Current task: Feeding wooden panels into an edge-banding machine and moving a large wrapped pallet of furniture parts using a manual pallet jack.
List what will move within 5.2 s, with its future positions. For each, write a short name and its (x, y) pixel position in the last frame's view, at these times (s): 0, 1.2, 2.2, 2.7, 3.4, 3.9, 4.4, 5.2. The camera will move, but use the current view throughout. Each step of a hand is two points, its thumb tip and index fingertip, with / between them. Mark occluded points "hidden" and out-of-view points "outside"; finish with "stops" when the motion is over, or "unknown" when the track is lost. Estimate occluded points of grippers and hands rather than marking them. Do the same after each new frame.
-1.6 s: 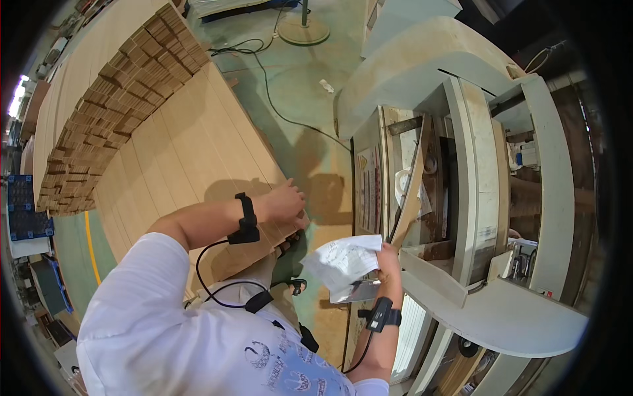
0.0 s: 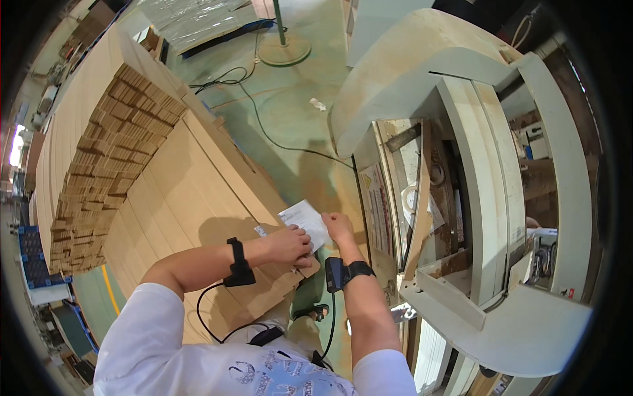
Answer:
left hand: (305, 267)/(302, 251) (318, 234)/(320, 220) unknown
right hand: (323, 214)/(327, 218) outside/(357, 391) unknown

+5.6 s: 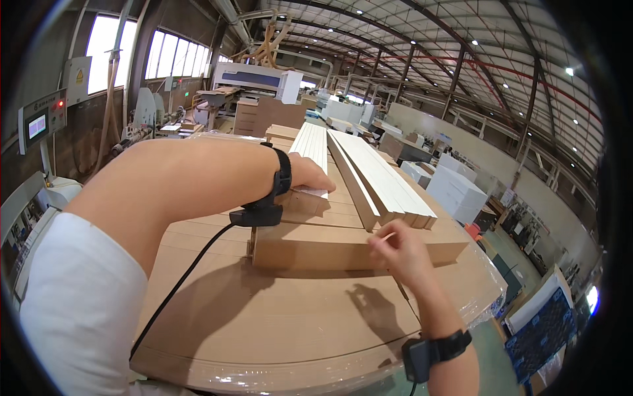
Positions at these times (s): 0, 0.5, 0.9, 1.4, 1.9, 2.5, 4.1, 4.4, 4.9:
bundle of white-edged wooden strips: (311, 154) (300, 158) (299, 156) (240, 191) (69, 277) hidden (463, 288) (458, 301) (444, 312)
left hand: (333, 190)/(312, 181) (316, 195)/(295, 185) (319, 194)/(299, 180) (237, 269)/(247, 195) unknown
right hand: (372, 241)/(380, 240) (321, 270)/(342, 248) (325, 252)/(343, 249) (288, 222)/(246, 216) (121, 313)/(132, 279) (69, 327)/(74, 248) (497, 290)/(485, 279) (484, 285)/(495, 284) (492, 268)/(495, 245)

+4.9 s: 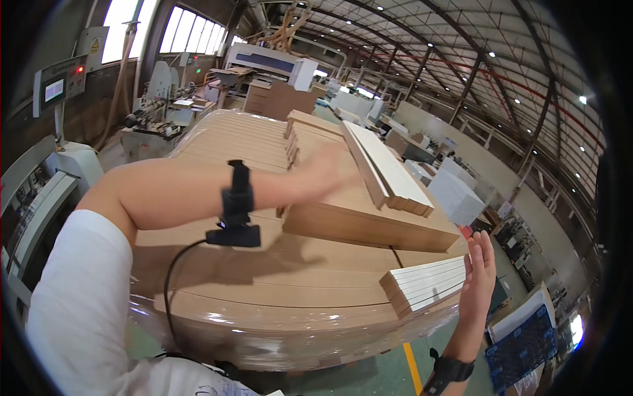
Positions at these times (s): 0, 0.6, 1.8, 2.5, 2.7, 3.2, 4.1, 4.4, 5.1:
stack of tan wooden panels: (371, 228) (383, 231) (260, 235) (102, 265) (87, 267) (38, 217) hidden hidden hidden
left hand: (359, 185)/(344, 163) (319, 201)/(304, 213) (115, 261)/(143, 168) unknown
right hand: (476, 249)/(480, 233) (324, 290)/(348, 260) (345, 265)/(343, 261) (217, 220)/(236, 233) (176, 208)/(202, 223) (60, 182)/(81, 161) unknown

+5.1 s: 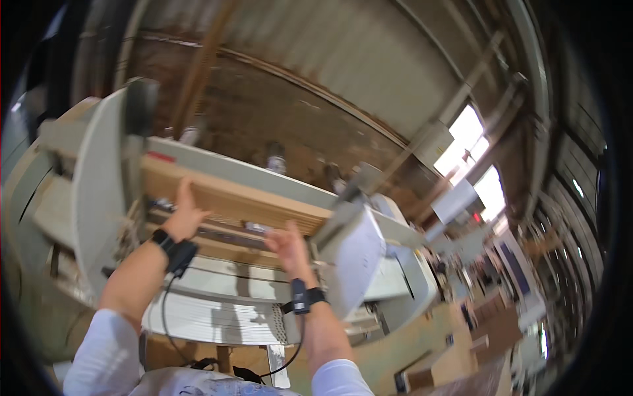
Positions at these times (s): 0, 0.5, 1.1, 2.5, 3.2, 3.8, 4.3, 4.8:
stack of tan wooden panels: (237, 203) (219, 233) stops
left hand: (207, 213)/(191, 177) (183, 227)/(181, 221) outside unknown
right hand: (290, 223)/(276, 227) (382, 374)/(376, 364) unknown

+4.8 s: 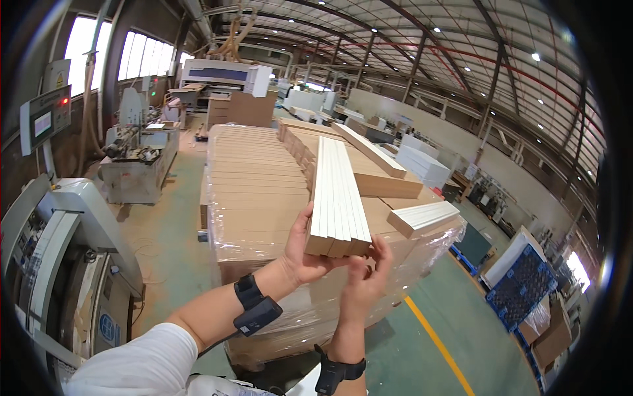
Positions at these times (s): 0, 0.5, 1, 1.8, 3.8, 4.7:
bundle of white-edged wooden strips: (337, 196) (212, 262) (93, 267) hidden hidden hidden
left hand: (308, 202)/(345, 209) (123, 257)/(174, 288) (85, 343)/(97, 314) unknown
right hand: (350, 256)/(375, 240) (283, 242)/(242, 203) (149, 277)/(115, 245) unknown

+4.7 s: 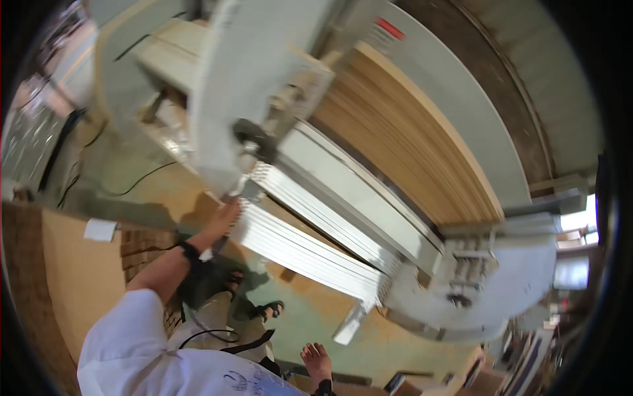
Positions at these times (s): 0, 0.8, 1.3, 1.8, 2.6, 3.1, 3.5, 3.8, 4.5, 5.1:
bundle of white-edged strips with notched ends: (307, 253) (308, 255) (248, 280) (286, 257) (327, 274) (284, 271) (131, 262) hidden hidden hidden
left hand: (235, 207)/(239, 202) (304, 279)/(336, 257) (287, 326)/(318, 316) (304, 330)/(330, 324) (245, 327)/(241, 310) (242, 339)/(238, 325) (214, 351)/(204, 327) (117, 371)/(87, 344) unknown
right hand: (323, 347)/(316, 345) (342, 346)/(337, 343) (334, 295)/(338, 276) (319, 298)/(325, 275) (352, 332)/(366, 312) (336, 328)/(339, 305) (226, 344)/(205, 313) (90, 379)/(52, 344) (81, 370)/(75, 355) (108, 369)/(93, 354)

